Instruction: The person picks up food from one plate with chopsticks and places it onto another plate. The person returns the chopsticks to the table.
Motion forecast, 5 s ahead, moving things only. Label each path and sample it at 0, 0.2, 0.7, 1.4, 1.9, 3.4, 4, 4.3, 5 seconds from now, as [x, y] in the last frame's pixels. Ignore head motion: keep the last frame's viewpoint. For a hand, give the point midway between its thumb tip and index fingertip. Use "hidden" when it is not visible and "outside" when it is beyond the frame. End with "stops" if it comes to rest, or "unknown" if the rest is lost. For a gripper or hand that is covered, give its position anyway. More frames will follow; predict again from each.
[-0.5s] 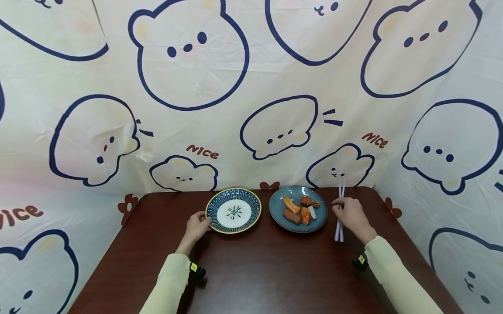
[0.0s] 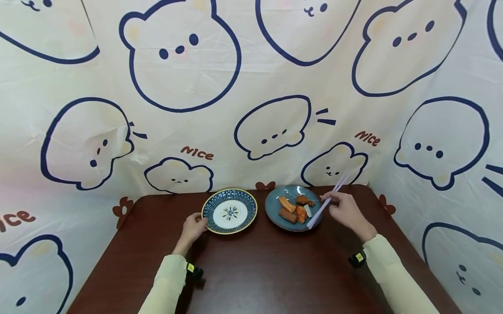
pair of lavender chopsticks: [328, 201] [327, 203] [334, 200] [327, 206] [324, 213] [322, 223] [322, 226] [322, 225] [319, 224]
small white food piece: [308, 211] [308, 211] [308, 211] [308, 211] [308, 211] [307, 209] [305, 206] [304, 204] [299, 202]
right hand: [320, 202] [317, 202] [316, 187] [316, 208] [314, 216] [310, 224] [308, 220] [306, 218] [303, 220]

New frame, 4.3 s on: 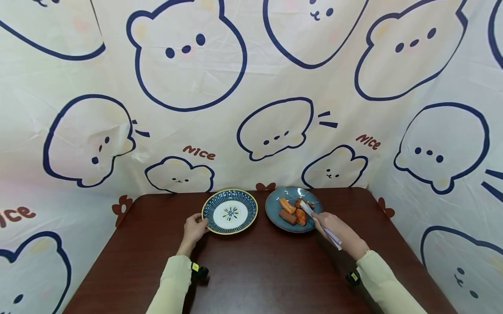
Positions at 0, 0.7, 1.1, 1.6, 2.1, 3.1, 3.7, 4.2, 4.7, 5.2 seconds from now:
pair of lavender chopsticks: [322, 227] [319, 225] [313, 225] [302, 221] [292, 222] [272, 222] [267, 223] stops
small white food piece: [304, 206] [300, 203] [292, 202] [281, 197] [271, 198] [251, 203] [246, 210] [243, 213] stops
right hand: [307, 219] [304, 221] [296, 218] [284, 213] [279, 216] [256, 214] [249, 220] stops

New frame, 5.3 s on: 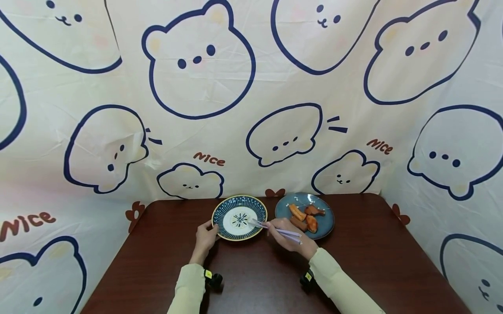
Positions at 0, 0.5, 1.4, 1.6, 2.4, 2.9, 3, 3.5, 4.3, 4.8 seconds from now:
pair of lavender chopsticks: [276, 229] [276, 231] [313, 227] [324, 225] [344, 227] [337, 230] [334, 231] [332, 235] stops
right hand: [260, 229] [260, 232] [294, 224] [308, 223] [326, 224] [322, 230] [320, 230] [318, 234] [318, 234] [315, 231]

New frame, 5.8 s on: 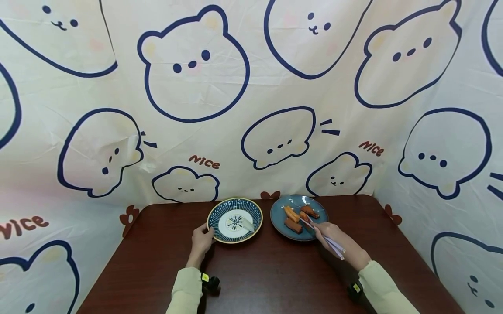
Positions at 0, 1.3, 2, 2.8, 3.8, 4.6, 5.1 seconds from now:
pair of lavender chopsticks: [323, 235] [320, 234] [313, 235] [301, 236] [281, 244] [271, 245] [265, 244]
orange chicken wing: [304, 218] [299, 214] [291, 214] [279, 214] [257, 224] [246, 227] [243, 229]
right hand: [308, 233] [306, 235] [295, 225] [285, 234] [262, 235] [252, 239] [248, 239]

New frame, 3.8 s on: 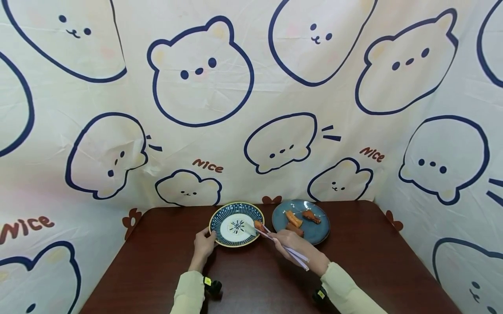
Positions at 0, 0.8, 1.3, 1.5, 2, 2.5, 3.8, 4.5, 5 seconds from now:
pair of lavender chopsticks: [283, 248] [273, 248] [267, 247] [267, 247] [264, 245] [263, 246] [266, 245] [275, 242] [293, 235]
orange chicken wing: [259, 227] [249, 230] [245, 232] [245, 232] [243, 232] stops
right hand: [264, 238] [255, 242] [250, 242] [249, 241] [246, 240] [246, 241] [250, 241] [258, 240] [277, 235]

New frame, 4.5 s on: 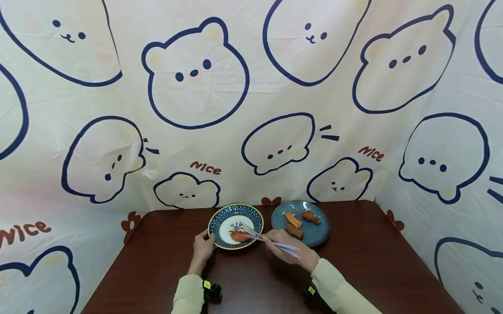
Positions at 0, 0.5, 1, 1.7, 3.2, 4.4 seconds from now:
pair of lavender chopsticks: [273, 243] [292, 237] [312, 230] [325, 228] [329, 226] [324, 227]
right hand: [256, 242] [275, 236] [296, 229] [314, 230] [315, 225] [311, 227]

